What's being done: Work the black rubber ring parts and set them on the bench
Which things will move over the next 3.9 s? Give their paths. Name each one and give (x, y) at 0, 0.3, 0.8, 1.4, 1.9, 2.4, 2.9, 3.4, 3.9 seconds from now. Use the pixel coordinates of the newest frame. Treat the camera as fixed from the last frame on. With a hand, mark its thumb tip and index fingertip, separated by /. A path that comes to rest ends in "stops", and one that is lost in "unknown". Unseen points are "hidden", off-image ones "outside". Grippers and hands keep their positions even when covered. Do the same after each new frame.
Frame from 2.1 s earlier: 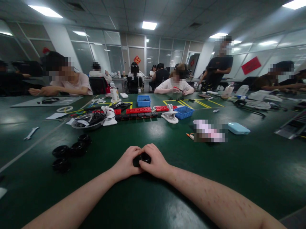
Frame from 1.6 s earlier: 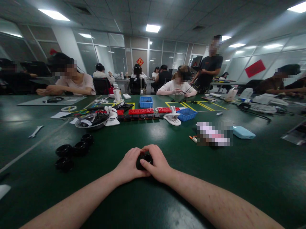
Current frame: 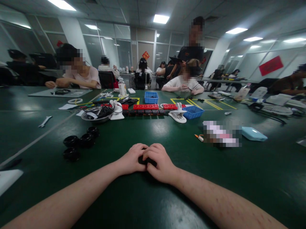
left hand: (146, 167)/(151, 159) (151, 172)/(153, 148) (147, 168)/(152, 161) (153, 174)/(153, 153) (148, 170)/(154, 153) (151, 168)/(152, 157) (149, 174)/(154, 151) (147, 167)/(151, 158) (149, 172)/(151, 148)
right hand: (149, 164)/(144, 161) (145, 158)/(147, 149) (153, 165)/(147, 165) (145, 158)/(148, 155) (150, 165)/(142, 161) (147, 158)/(147, 156) (144, 169)/(142, 156) (149, 162)/(144, 158) (146, 163)/(146, 149)

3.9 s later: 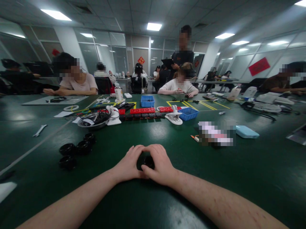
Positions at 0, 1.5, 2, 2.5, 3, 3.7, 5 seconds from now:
left hand: (147, 175)/(149, 151) (144, 171)/(149, 162) (149, 174)/(147, 156) (146, 171)/(151, 157) (149, 172)/(149, 157) (146, 174)/(149, 153) (151, 177)/(147, 159)
right hand: (144, 166)/(142, 153) (148, 167)/(141, 163) (141, 161)/(147, 156) (146, 161)/(139, 162) (140, 163)/(145, 157) (142, 166)/(140, 155) (139, 166)/(145, 158)

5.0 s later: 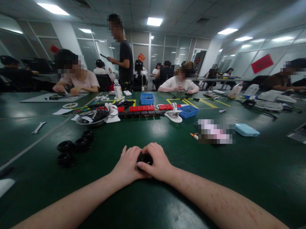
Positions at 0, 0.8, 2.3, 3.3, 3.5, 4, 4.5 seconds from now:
black rubber ring: (143, 162) (143, 162) (142, 164) (140, 166) (140, 167) (143, 164) (140, 165)
black rubber ring: (147, 159) (148, 157) (146, 162) (146, 165) (145, 167) (146, 161) (145, 163)
left hand: (149, 174)/(145, 157) (148, 178)/(147, 148) (145, 173)/(149, 162) (142, 175)/(148, 164) (143, 177)/(151, 160) (148, 176)/(150, 159) (143, 177)/(151, 153)
right hand: (137, 164)/(143, 155) (143, 155)/(145, 147) (142, 163)/(140, 163) (144, 167)/(140, 167) (146, 170)/(139, 169) (138, 163)/(142, 160) (141, 166)/(137, 159)

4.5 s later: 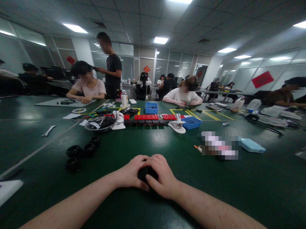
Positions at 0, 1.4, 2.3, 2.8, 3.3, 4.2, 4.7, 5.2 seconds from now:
black rubber ring: (145, 176) (147, 175) (146, 175) (146, 174) (146, 175) (143, 169) (104, 168) (110, 170)
black rubber ring: (150, 173) (151, 174) (150, 173) (150, 171) (150, 172) (156, 156) (153, 162) (153, 162)
left hand: (147, 188)/(156, 164) (148, 183)/(152, 173) (148, 185)/(152, 174) (148, 193)/(154, 162) (150, 187)/(155, 171) (148, 179)/(147, 168) (108, 171)/(105, 160) (115, 175)/(112, 162)
right hand: (147, 177)/(143, 169) (152, 179)/(145, 176) (149, 176)/(146, 173) (146, 176)/(145, 166) (146, 175)/(147, 172) (151, 160)/(152, 150) (150, 165)/(154, 160) (150, 165)/(151, 154)

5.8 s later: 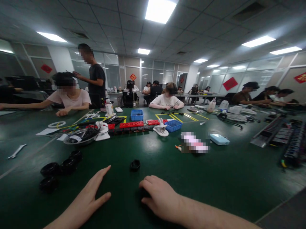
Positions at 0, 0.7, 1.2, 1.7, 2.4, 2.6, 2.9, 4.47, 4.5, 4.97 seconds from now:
black rubber ring: (146, 193) (209, 165) (204, 164) stops
black rubber ring: (135, 165) (136, 166) (136, 174) (135, 173) (215, 158) (230, 160) (219, 162) (205, 162) stops
left hand: (108, 190)/(107, 167) (134, 173)/(134, 159) (137, 180)/(138, 169) (132, 184)/(136, 169) unknown
right hand: (143, 202)/(139, 192) (204, 162)/(212, 156) (139, 185)/(141, 164) (132, 181)/(134, 169) (210, 156)/(211, 151) (221, 156)/(234, 151) (213, 158)/(217, 156) (83, 153)/(89, 151) (80, 151)/(86, 150) (73, 149)/(77, 147)

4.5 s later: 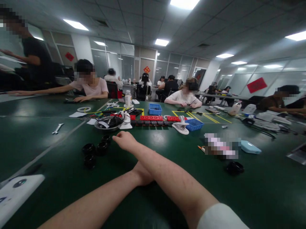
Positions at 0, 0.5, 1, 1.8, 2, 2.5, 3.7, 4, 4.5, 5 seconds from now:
black rubber ring assembly: (107, 139) (107, 140) (141, 136) (172, 152) (170, 158) (162, 174) (161, 184) (163, 183) (163, 184) (161, 183)
right hand: (113, 137)/(117, 137) (104, 134)/(107, 132) (137, 130)/(139, 130) (168, 147)/(169, 147) (166, 153)/(166, 152) (163, 176)/(160, 171) (170, 192)/(159, 187) (166, 198)/(159, 170) (170, 191)/(159, 183) (161, 193)/(160, 178)

